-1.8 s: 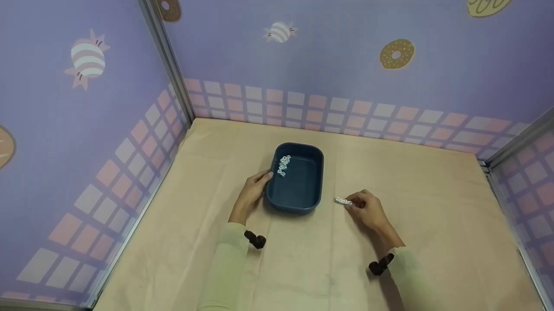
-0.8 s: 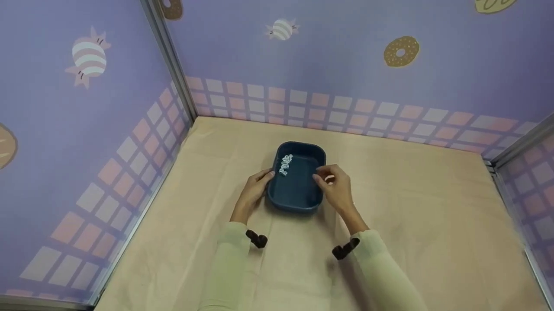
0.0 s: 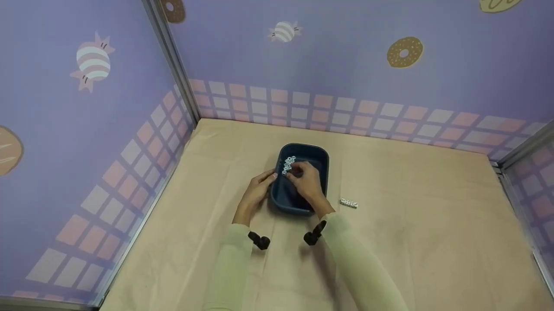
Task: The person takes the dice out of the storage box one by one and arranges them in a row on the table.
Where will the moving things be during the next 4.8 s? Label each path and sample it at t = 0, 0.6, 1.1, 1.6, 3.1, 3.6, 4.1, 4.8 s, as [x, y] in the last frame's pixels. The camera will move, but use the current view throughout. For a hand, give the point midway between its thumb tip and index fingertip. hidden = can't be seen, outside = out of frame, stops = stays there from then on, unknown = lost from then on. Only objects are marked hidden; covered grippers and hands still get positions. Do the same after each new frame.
small white die: hidden hidden hidden hidden [291, 176] [344, 182] [361, 204] [361, 207]
right hand: [287, 166] [285, 171] [285, 172] [284, 173] [290, 175] [340, 179] [358, 200] [356, 203]

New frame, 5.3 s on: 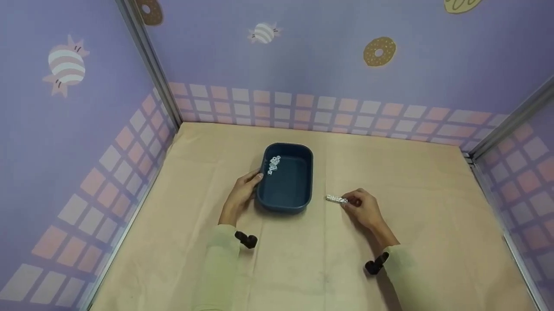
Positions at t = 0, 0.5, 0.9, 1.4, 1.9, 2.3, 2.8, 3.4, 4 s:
right hand: [339, 198] [339, 198] [339, 198] [339, 197] [339, 198] [337, 187] [295, 164] [266, 166] [266, 172]

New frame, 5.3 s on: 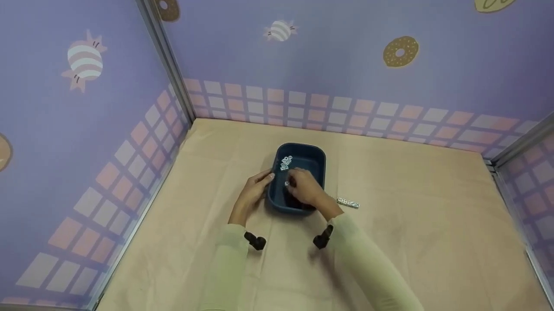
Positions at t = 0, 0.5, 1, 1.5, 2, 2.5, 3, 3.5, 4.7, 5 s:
small white die: [287, 183] [337, 182] [364, 205] stops
right hand: [285, 180] [332, 179] [361, 201] [356, 204] [355, 203] [353, 201] [352, 201] [345, 200] [314, 169] [294, 159]

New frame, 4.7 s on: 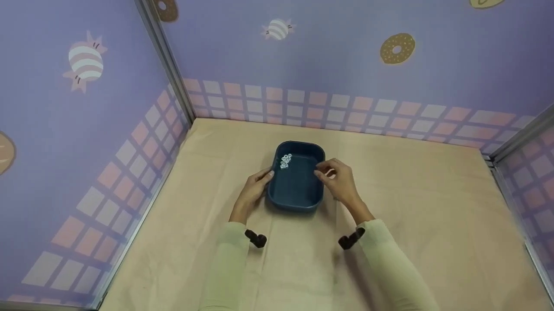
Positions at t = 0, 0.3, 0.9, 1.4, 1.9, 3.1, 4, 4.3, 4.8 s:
small white die: hidden hidden hidden hidden hidden [286, 176] [312, 178] [341, 185] [367, 198]
right hand: [313, 166] [293, 157] [285, 157] [283, 164] [283, 166] [284, 174] [309, 176] [337, 183] [363, 196]

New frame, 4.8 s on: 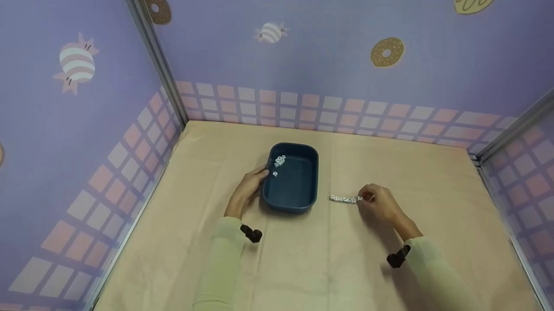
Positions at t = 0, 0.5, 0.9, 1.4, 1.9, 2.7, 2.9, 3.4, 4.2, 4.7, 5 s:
right hand: [356, 196] [355, 199] [351, 199] [351, 198] [347, 193] [347, 199] [350, 199] [352, 199] [350, 198] [332, 175] [308, 165]

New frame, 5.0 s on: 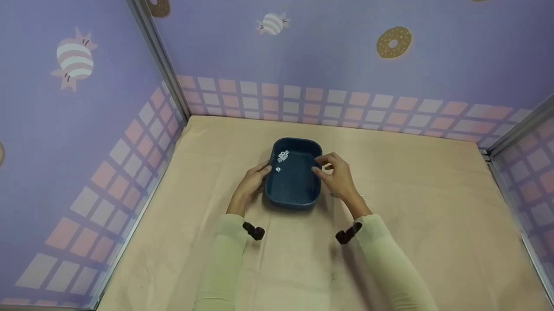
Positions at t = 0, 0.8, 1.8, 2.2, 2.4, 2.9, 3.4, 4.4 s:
small white die: [278, 169] hidden [277, 173] [278, 173] [278, 173] [278, 172] [278, 170] [367, 192]
right hand: [311, 161] [275, 159] [274, 167] [275, 168] [275, 168] [275, 168] [275, 168] [364, 189]

